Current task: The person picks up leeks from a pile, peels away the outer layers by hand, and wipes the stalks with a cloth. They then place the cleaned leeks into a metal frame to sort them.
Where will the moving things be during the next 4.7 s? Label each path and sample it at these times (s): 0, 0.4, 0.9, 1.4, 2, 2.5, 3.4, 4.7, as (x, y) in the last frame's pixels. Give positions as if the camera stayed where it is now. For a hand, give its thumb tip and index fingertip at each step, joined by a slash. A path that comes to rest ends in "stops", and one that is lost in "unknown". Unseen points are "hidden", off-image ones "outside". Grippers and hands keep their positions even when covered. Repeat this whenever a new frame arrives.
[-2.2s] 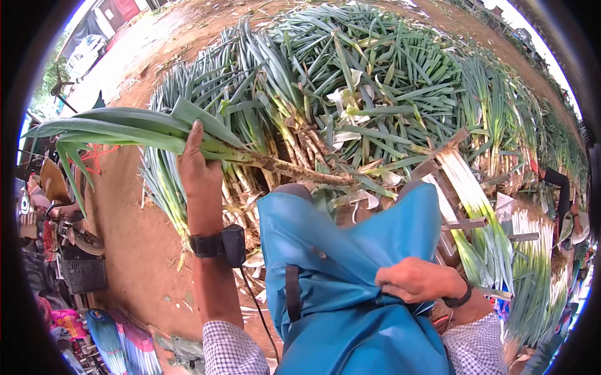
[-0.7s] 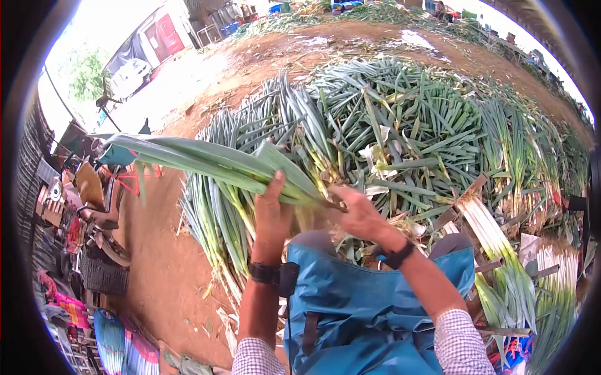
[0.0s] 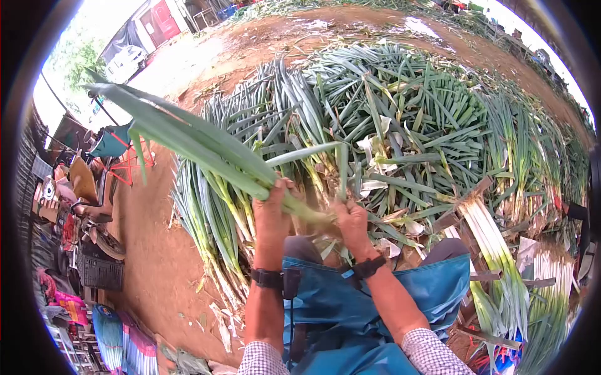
long leek with green leaves: (274, 195) (214, 204) (260, 170) (309, 107) (334, 97) (287, 163) (267, 202) (216, 214)
left hand: (280, 180)/(278, 175) (194, 191)/(207, 183) (226, 153)/(255, 145) (341, 147)/(350, 147) (335, 176)/(328, 159) (269, 139)/(282, 127) (227, 181)/(240, 155) (164, 211)/(174, 206)
right hand: (334, 203)/(329, 210) (410, 179)/(415, 185) (349, 225)/(352, 215) (361, 210)/(365, 202) (388, 197)/(393, 181) (366, 221)/(361, 224) (340, 233)/(339, 244) (392, 215)/(392, 211)

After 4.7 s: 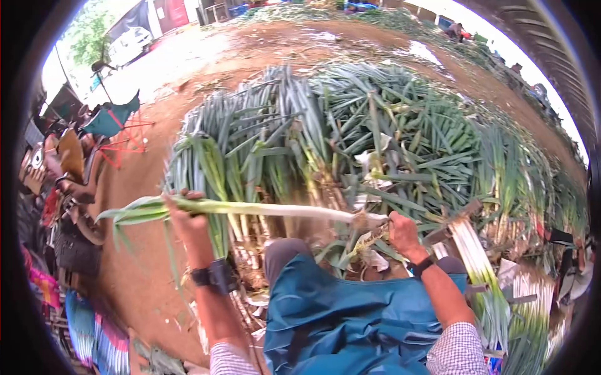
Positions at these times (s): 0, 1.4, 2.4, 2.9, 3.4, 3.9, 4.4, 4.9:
long leek with green leaves: (221, 207) (275, 216) (287, 217) (290, 220) (267, 233) (282, 225) (280, 222) (271, 222)
left hand: (166, 196)/(177, 192) (235, 211)/(251, 205) (256, 214)/(263, 208) (294, 220)/(292, 210) (251, 227)/(258, 201) (271, 215)/(279, 203) (250, 208)/(258, 205) (236, 212)/(247, 208)
right hand: (392, 226)/(393, 222) (370, 194)/(371, 189) (333, 210)/(336, 216) (324, 205)/(326, 215) (411, 160)/(420, 162) (320, 236)/(319, 231) (388, 234)/(389, 225) (375, 202)/(377, 201)

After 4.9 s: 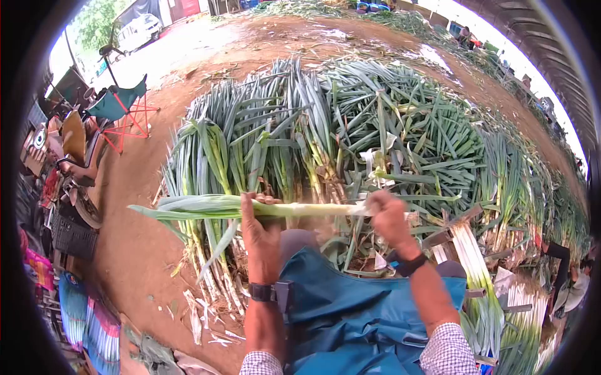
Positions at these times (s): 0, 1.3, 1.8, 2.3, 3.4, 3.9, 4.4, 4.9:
long leek with green leaves: (274, 210) (270, 225) (287, 224) (285, 225) (290, 217) (317, 213) (458, 170) (467, 185)
left hand: (240, 198)/(251, 195) (269, 218)/(270, 206) (292, 219)/(291, 207) (283, 221)/(286, 206) (266, 207)/(278, 194) (214, 175)/(224, 154) (440, 163)/(426, 156) (395, 211)/(390, 212)
right hand: (381, 197)/(382, 196) (397, 179)/(392, 181) (325, 230)/(328, 231) (360, 216)/(360, 212) (359, 215)/(363, 200) (344, 230)/(341, 218) (453, 158)/(446, 158) (476, 169)/(469, 172)

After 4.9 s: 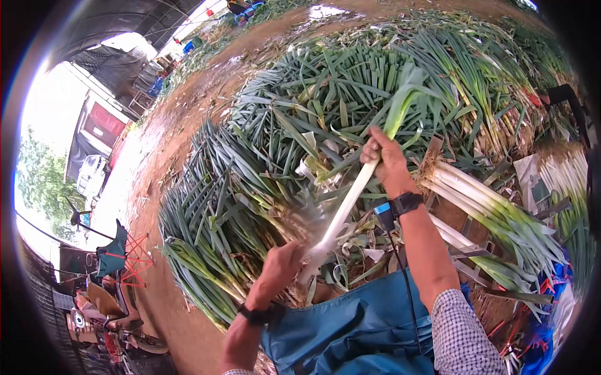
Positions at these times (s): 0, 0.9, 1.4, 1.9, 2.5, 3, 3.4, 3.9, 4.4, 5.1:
long leek with green leaves: (377, 153) (382, 146) (388, 146) (401, 156) (490, 133) (586, 190) (513, 209) (486, 203) hidden hidden
left hand: (301, 250)/(300, 251) (299, 222)/(305, 222) (291, 243)/(281, 224) (287, 271)/(286, 269) (258, 277)/(249, 261) (314, 273)/(311, 260) (301, 278)/(300, 271) (251, 300)/(247, 292) (297, 311)/(298, 307) (280, 278)/(279, 275)
right hand: (374, 126)/(371, 134) (390, 118)/(387, 128) (394, 117)/(390, 131) (411, 121)/(411, 130) (520, 108)/(511, 117) unknown

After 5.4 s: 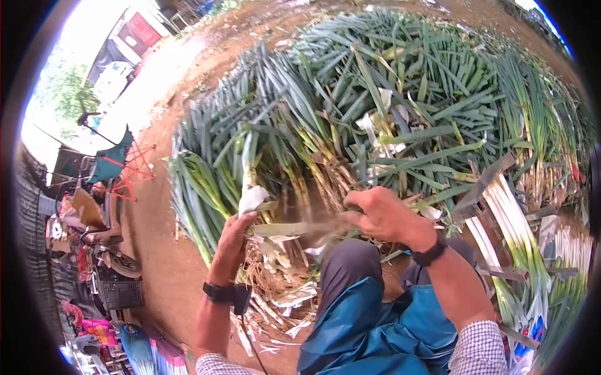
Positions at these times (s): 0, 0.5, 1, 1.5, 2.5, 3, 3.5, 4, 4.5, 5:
thick leek with green leaves: (250, 178) (260, 255) (325, 153) (340, 166) (370, 164) (414, 143) (434, 124) (422, 143) (467, 93) (516, 97)
left hand: (253, 217)/(260, 217) (263, 349)/(250, 341) (322, 254)/(324, 245) (321, 250)/(320, 238) (345, 167)/(360, 174) (306, 203)/(302, 203) (346, 214)/(347, 200) (379, 177)/(369, 160) (338, 213)/(346, 220) (330, 176)/(321, 158)
right hand: (345, 220)/(352, 205) (258, 231)/(256, 230) (349, 126)/(351, 131) (379, 152)/(382, 168) (390, 140)/(379, 133) (444, 112)/(433, 112) (440, 104)/(434, 112) (441, 114)/(434, 123) (476, 65)/(471, 75) (525, 69)/(524, 78)

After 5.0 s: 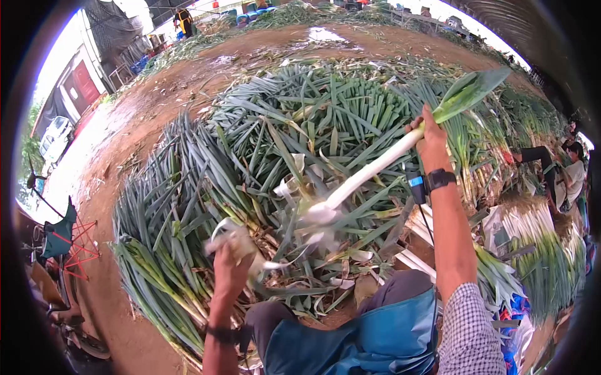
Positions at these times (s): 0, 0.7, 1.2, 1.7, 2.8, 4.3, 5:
thick leek with green leaves: (419, 134) (439, 179) (437, 187) (422, 186) (406, 193) (391, 192) (384, 194)
left hand: (250, 257)/(239, 242) (301, 327)/(293, 321) (331, 277)/(328, 266) (341, 272)/(342, 268) (331, 301)/(330, 294) (337, 305)/(332, 291) (331, 298)/(325, 292)
right hand: (425, 105)/(424, 115) (444, 151)/(440, 160) (448, 159)/(445, 168) (426, 163)/(424, 171) (406, 164)/(407, 173) (392, 166)/(388, 170) (386, 167)/(383, 171)

